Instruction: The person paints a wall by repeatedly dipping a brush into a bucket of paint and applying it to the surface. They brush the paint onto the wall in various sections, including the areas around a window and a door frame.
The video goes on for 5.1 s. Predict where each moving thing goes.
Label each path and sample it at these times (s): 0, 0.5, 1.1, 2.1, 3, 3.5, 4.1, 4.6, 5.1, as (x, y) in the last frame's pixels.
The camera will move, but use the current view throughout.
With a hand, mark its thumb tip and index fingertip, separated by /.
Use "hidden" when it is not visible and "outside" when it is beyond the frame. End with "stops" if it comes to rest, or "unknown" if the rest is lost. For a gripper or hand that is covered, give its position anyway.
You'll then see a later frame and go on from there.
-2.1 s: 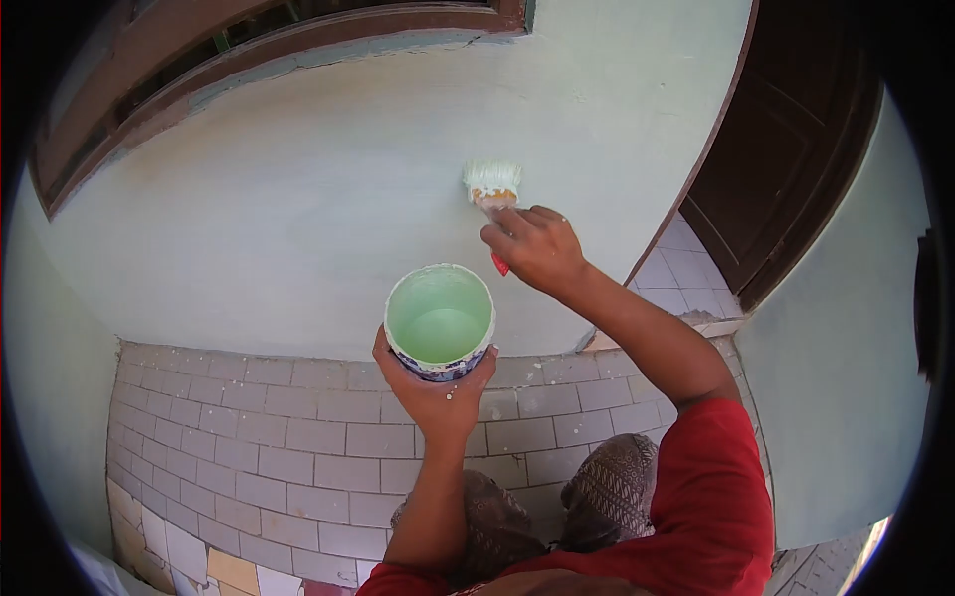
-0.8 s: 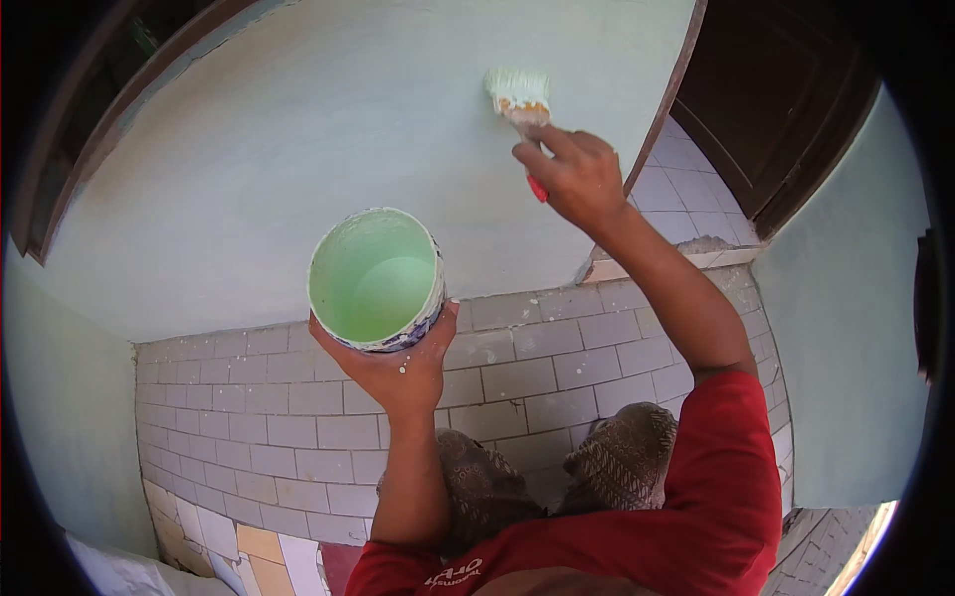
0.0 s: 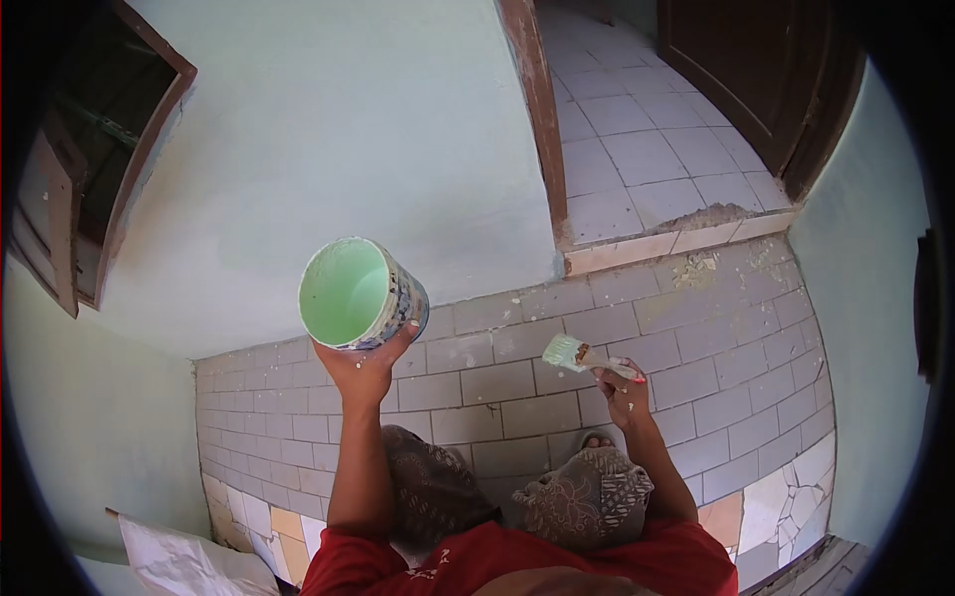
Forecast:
small paint bucket: (360, 295) (433, 324) (359, 310) (326, 321) (307, 340) (315, 338) (375, 345) (358, 344) (343, 343)
paintbrush with red-tipped handle: (588, 359) (602, 347) (591, 309) (539, 285) (303, 378) (317, 387) (370, 380) (359, 373) (321, 362)
left hand: (412, 325)/(356, 287) (474, 360)/(404, 297) (412, 352)/(332, 289) (346, 370)/(312, 292) (320, 379)/(289, 311) (325, 374)/(294, 299) (385, 369)/(350, 305) unknown
right hand: (600, 370)/(612, 362) (624, 345)/(616, 355) (618, 301)/(609, 316) (567, 290)/(570, 288) (305, 411)/(318, 420) (323, 412)/(336, 407) (373, 398)/(374, 387) (362, 390)/(365, 377) (316, 369)/(327, 363)

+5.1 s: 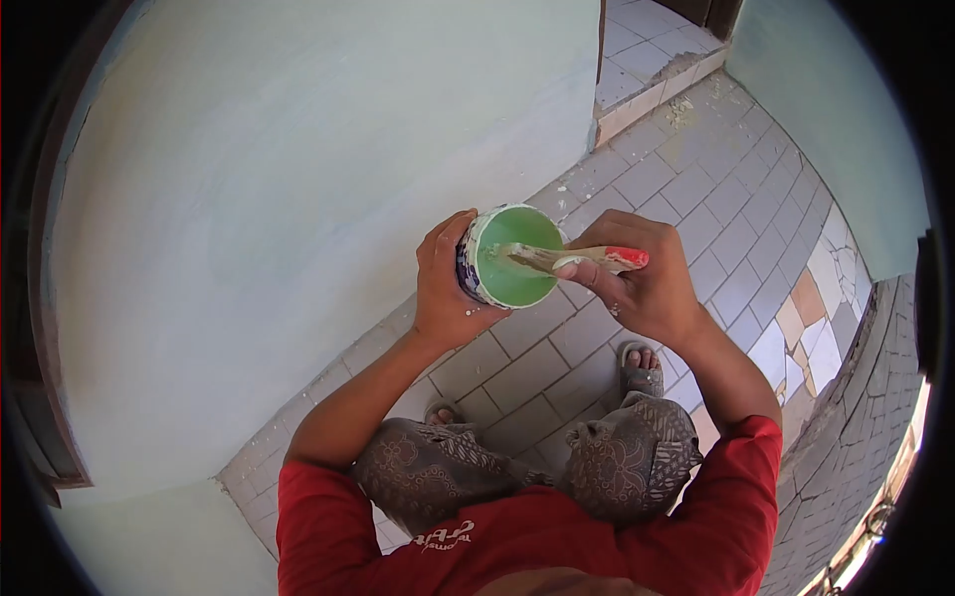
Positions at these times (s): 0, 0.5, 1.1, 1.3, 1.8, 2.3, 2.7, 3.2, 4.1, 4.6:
small paint bucket: (510, 256) (519, 325) (469, 302) (459, 293) (482, 274) (433, 296) (342, 363) (367, 367) (384, 373) (395, 375)
paintbrush with red-tipped handle: (563, 259) (561, 342) (518, 317) (520, 292) (534, 259) (567, 188) (417, 251) (596, 120) (578, 149) (414, 281)
left hand: (512, 305)/(470, 215) (506, 354)/(500, 283) (472, 345)/(449, 270) (470, 336)/(440, 262) (494, 312)/(461, 246) (457, 337)/(410, 266) (390, 404)/(352, 354) (411, 399)/(376, 364) (430, 404)/(392, 361) (438, 414)/(409, 371)
right hand: (564, 271)/(569, 256) (598, 357)/(604, 339) (544, 339)/(545, 324) (542, 314)/(541, 304) (561, 278)/(551, 273) (581, 211)/(566, 206) (433, 273)/(433, 256) (610, 137)/(604, 135) (591, 165)/(587, 168) (430, 301)/(434, 291)

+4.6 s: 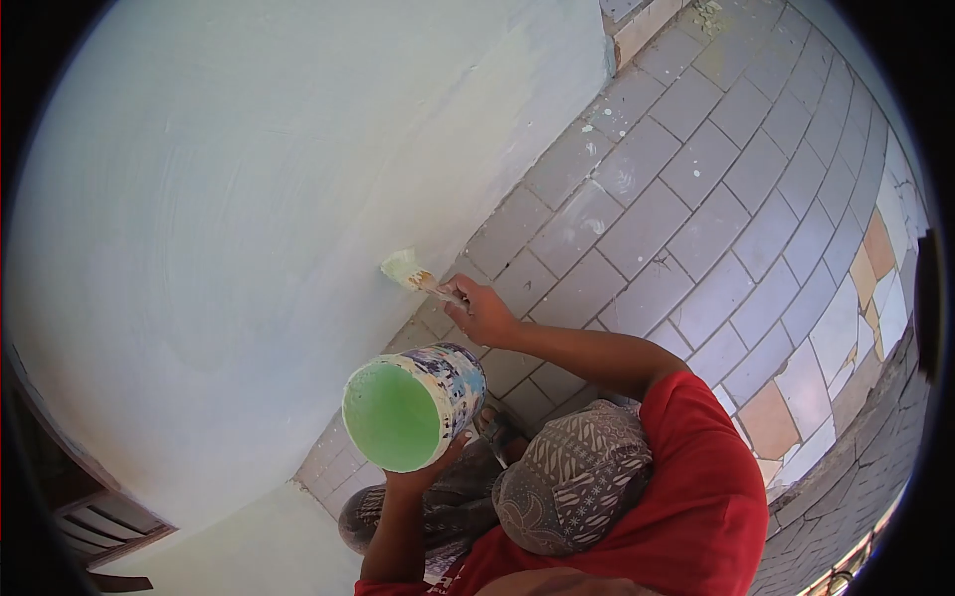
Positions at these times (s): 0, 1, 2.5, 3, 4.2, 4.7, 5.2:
small paint bucket: (410, 405) (405, 417) (418, 399) (412, 403) (415, 395) (398, 402) (416, 387)
paintbrush with red-tipped handle: (425, 283) (522, 162) (525, 168) (499, 208) (464, 267) (608, 103) (459, 281)
left hand: (461, 440)/(424, 398) (458, 450)/(419, 402) (478, 435)/(429, 377) (470, 437)/(418, 390) (472, 428)/(415, 379) (454, 430)/(395, 385) (474, 422)/(414, 370)
right hand: (447, 303)/(451, 290) (527, 179)/(521, 175) (547, 180)/(544, 175) (491, 228)/(503, 217) (478, 277)/(488, 267) (614, 129)/(618, 126) (474, 300)/(476, 286)

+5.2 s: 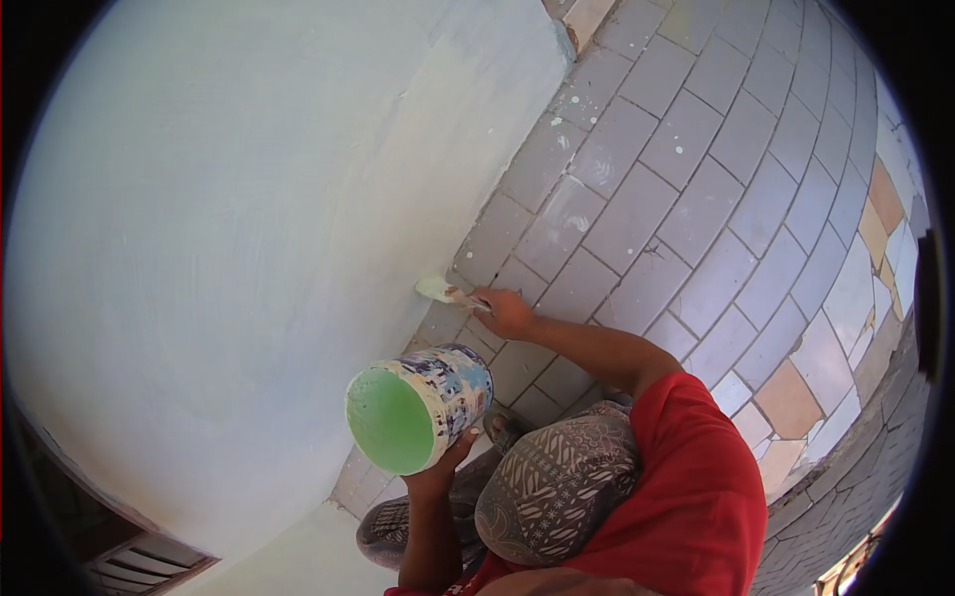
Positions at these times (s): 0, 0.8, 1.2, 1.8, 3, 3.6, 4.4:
paintbrush with red-tipped handle: (455, 295) (449, 245) (561, 60) (447, 255) (522, 72) outside outside
right hand: (472, 311)/(472, 298) (462, 270)/(468, 257) (580, 73)/(582, 70) (472, 273)/(475, 259) (527, 95)/(536, 91) outside/(595, 3) outside

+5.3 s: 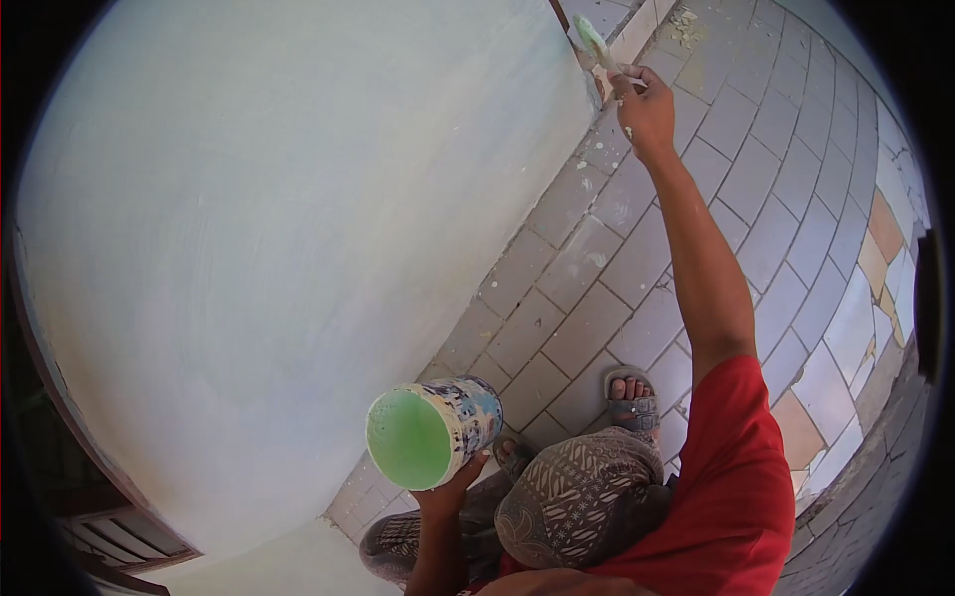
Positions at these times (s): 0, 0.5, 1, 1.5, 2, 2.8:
small paint bucket: (431, 432) (415, 442) (419, 449) (418, 444) (419, 429) (685, 295)
paintbrush with red-tipped handle: (604, 57) (454, 288) (528, 201) (562, 173) (487, 284) (725, 287)
left hand: (484, 454)/(423, 410) (470, 464)/(408, 423) (477, 473)/(416, 431) (473, 468)/(414, 423) (479, 454)/(417, 404) (684, 324)/(664, 267)
right hand: (610, 75)/(616, 74) (471, 300)/(473, 293) (526, 223)/(534, 218) (576, 181)/(578, 176) (487, 310)/(499, 298) (720, 323)/(736, 310)

